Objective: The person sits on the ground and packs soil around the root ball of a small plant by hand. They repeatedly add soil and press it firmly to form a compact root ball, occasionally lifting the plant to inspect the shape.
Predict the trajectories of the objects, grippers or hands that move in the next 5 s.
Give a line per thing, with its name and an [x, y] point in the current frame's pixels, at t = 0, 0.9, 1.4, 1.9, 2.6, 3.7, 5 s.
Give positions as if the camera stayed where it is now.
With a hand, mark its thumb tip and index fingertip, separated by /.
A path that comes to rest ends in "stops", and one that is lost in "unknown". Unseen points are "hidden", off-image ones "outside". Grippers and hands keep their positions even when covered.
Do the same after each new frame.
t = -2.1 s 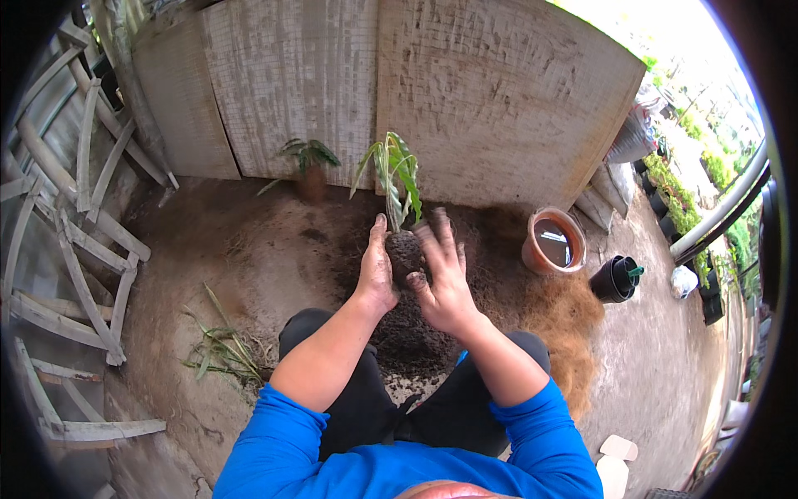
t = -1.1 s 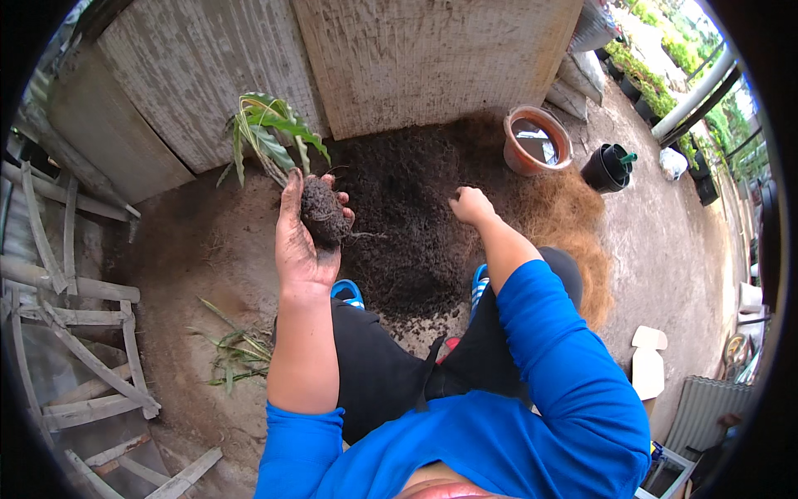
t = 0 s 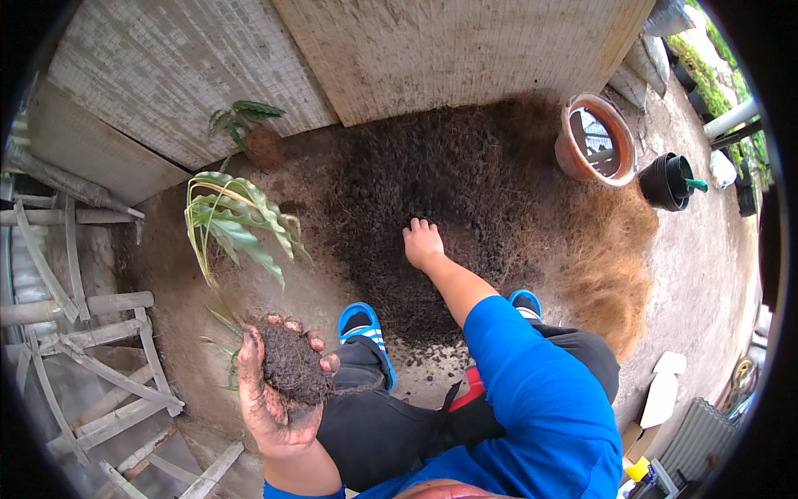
leafy plant with soil root ball: [287, 357] [276, 392] [278, 389] [279, 381] [292, 369] [309, 339] [376, 324]
handful of dark soil: hidden hidden hidden hidden [433, 229] [439, 178] [452, 259]
left hand: [241, 337]/[272, 320] [221, 363]/[251, 350] [229, 360]/[255, 348] [235, 353]/[260, 340] [242, 342]/[275, 331] [266, 309]/[299, 301] [354, 289]/[369, 283]
right hand: [411, 242]/[411, 234] [428, 272]/[423, 253] [422, 261]/[420, 249] [418, 264]/[416, 257] [431, 218]/[427, 211] [427, 180]/[429, 162] [459, 249]/[448, 234]

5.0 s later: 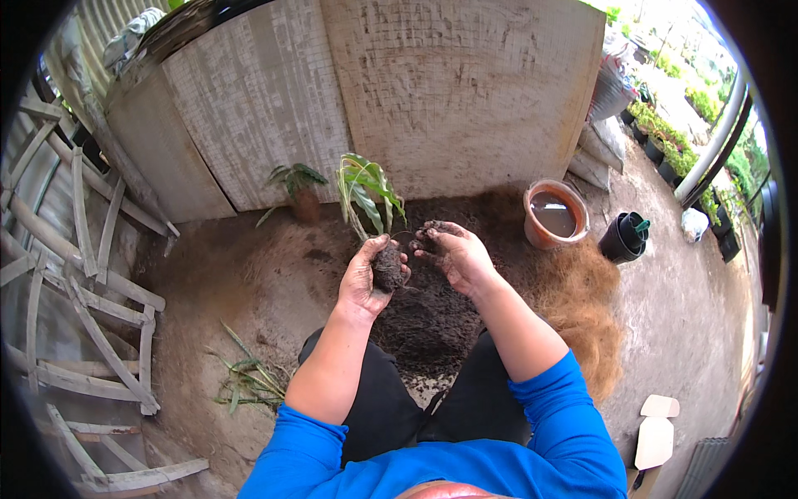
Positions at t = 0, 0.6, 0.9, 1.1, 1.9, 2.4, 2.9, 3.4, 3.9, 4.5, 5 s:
leafy plant with soil root ball: [387, 263] [416, 270] [423, 270] [420, 269] [405, 265] [397, 255] [403, 255] [415, 257] [396, 253] [403, 256] [399, 250]
handful of dark soil: [430, 238] [452, 237] [455, 242] [463, 242] [452, 240] [444, 243] [441, 238] [432, 234] hidden hidden hidden
left hand: [379, 236]/[386, 239] [415, 257]/[422, 239] [409, 240]/[427, 244] [381, 229]/[426, 249] [360, 231]/[406, 245] [361, 236]/[396, 234] [373, 232]/[400, 229] [384, 232]/[413, 228] [368, 235]/[400, 227] [372, 225]/[403, 236] [373, 228]/[404, 227]
right hand: [433, 229]/[428, 226] [458, 229]/[450, 222] [463, 231]/[454, 227] [471, 227]/[459, 226] [463, 224]/[452, 224] [453, 229]/[441, 226] [449, 233]/[441, 225] [433, 245]/[429, 228] [410, 266]/[403, 238] [435, 241]/[435, 233] [407, 265]/[405, 233]

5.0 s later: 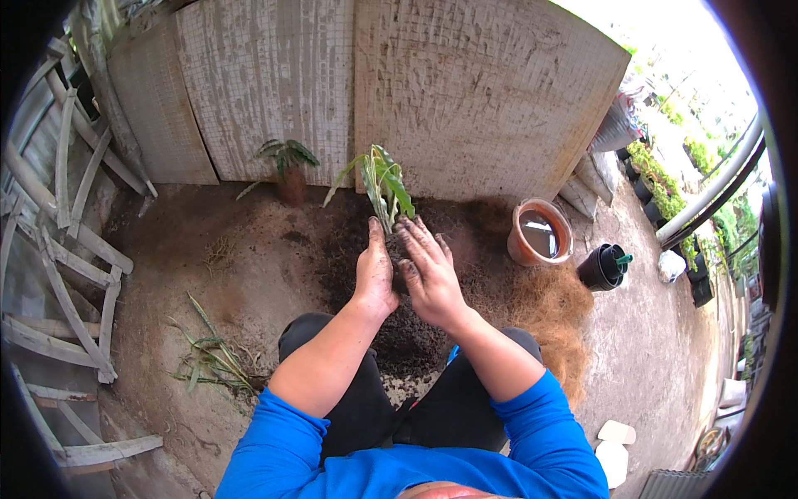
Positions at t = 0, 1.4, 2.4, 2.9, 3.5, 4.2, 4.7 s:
left hand: [371, 220]/[401, 223] [379, 235]/[402, 224] [371, 227]/[396, 235] [360, 230]/[392, 233] [358, 226]/[393, 227] [356, 225]/[386, 222] [375, 225]/[405, 224]
right hand: [404, 263]/[405, 230] [405, 259]/[408, 226] [398, 270]/[402, 234] [394, 271]/[408, 231] [399, 271]/[411, 229] [387, 278]/[391, 235] [402, 276]/[405, 239]

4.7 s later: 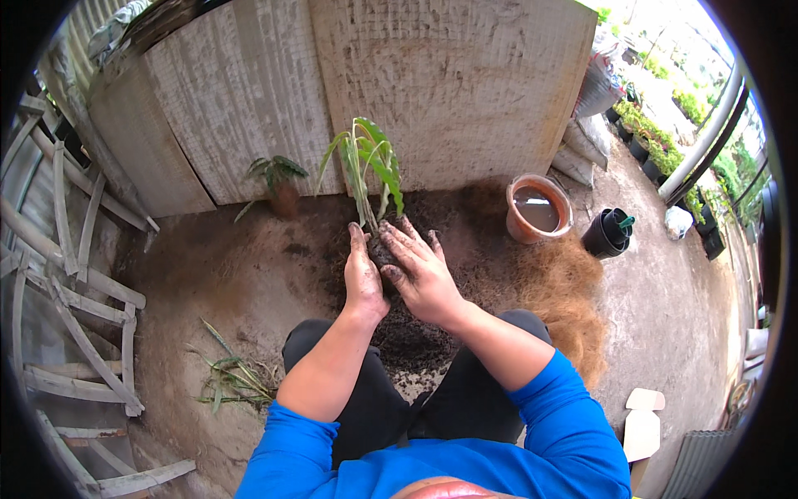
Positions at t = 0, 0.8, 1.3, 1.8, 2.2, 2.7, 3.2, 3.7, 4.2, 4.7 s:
leafy plant with soil root ball: [380, 249] [387, 251] [387, 250] [380, 253] [383, 249] [381, 255] [377, 249] [370, 249] [401, 267] [405, 272]
left hand: [355, 226]/[386, 221] [366, 218]/[395, 217] [364, 221]/[395, 221] [348, 219]/[379, 229] [355, 224]/[379, 230] [342, 224]/[386, 230] [349, 228]/[388, 230] [346, 232]/[375, 227] [378, 271]/[397, 254] [389, 276]/[378, 231]
right hand: [389, 272]/[386, 235] [398, 265]/[399, 227] [396, 266]/[397, 231] [401, 266]/[400, 244] [397, 272]/[401, 259] [403, 260]/[403, 225] [392, 276]/[383, 247] [385, 275]/[381, 244] [420, 244]/[391, 240] [432, 248]/[391, 248]

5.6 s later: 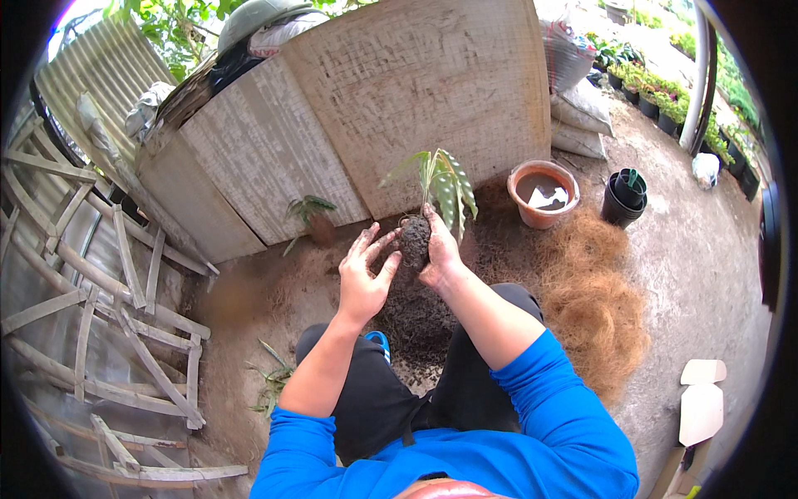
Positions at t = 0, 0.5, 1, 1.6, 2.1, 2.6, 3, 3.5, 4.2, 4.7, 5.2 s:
leafy plant with soil root ball: [414, 238] [412, 238] [409, 243] [401, 245] [389, 252] [361, 260] [350, 261] [340, 263] [358, 266] [346, 266] [311, 275]
left hand: [395, 257]/[387, 238] [400, 270]/[394, 260] [398, 268]/[392, 259] [369, 253]/[372, 250] [358, 247]/[371, 243] [340, 238]/[364, 243] [330, 236]/[351, 243] [308, 243]/[347, 246] [322, 245]/[356, 250] [314, 244]/[353, 250] [286, 257]/[317, 254]
right hand: [428, 206]/[409, 221] [423, 206]/[406, 223] [418, 215]/[406, 228] [405, 216]/[396, 231] [396, 226]/[384, 239] [382, 233]/[379, 240] [357, 255]/[363, 229] [349, 265]/[350, 238] [362, 249]/[363, 249] [362, 206]/[365, 210] [463, 227]/[460, 222]

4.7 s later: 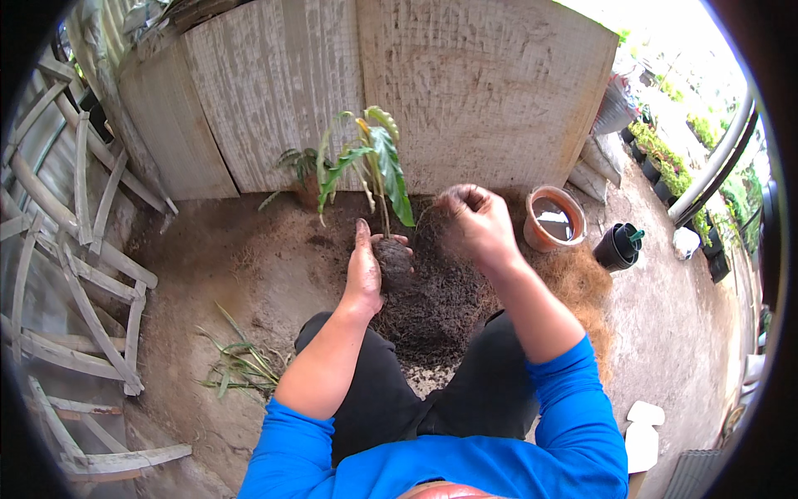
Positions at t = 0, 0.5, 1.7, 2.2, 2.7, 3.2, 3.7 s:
leafy plant with soil root ball: [391, 257] [348, 260] [335, 260] [349, 258] [387, 240] [384, 251] [401, 250]
handful of dark soil: hidden hidden hidden [411, 272] [441, 217] [435, 236] [440, 234]
left hand: [357, 220]/[400, 238] [315, 228]/[359, 235] [307, 242]/[338, 239] [322, 236]/[353, 235] [360, 216]/[392, 218] [354, 214]/[384, 232] [387, 219]/[401, 230]
right hand: [446, 195]/[443, 199] [487, 234]/[482, 227] [391, 290]/[390, 286] [412, 259]/[407, 262] [440, 199]/[435, 202] [430, 221]/[427, 219] [438, 224]/[439, 216]

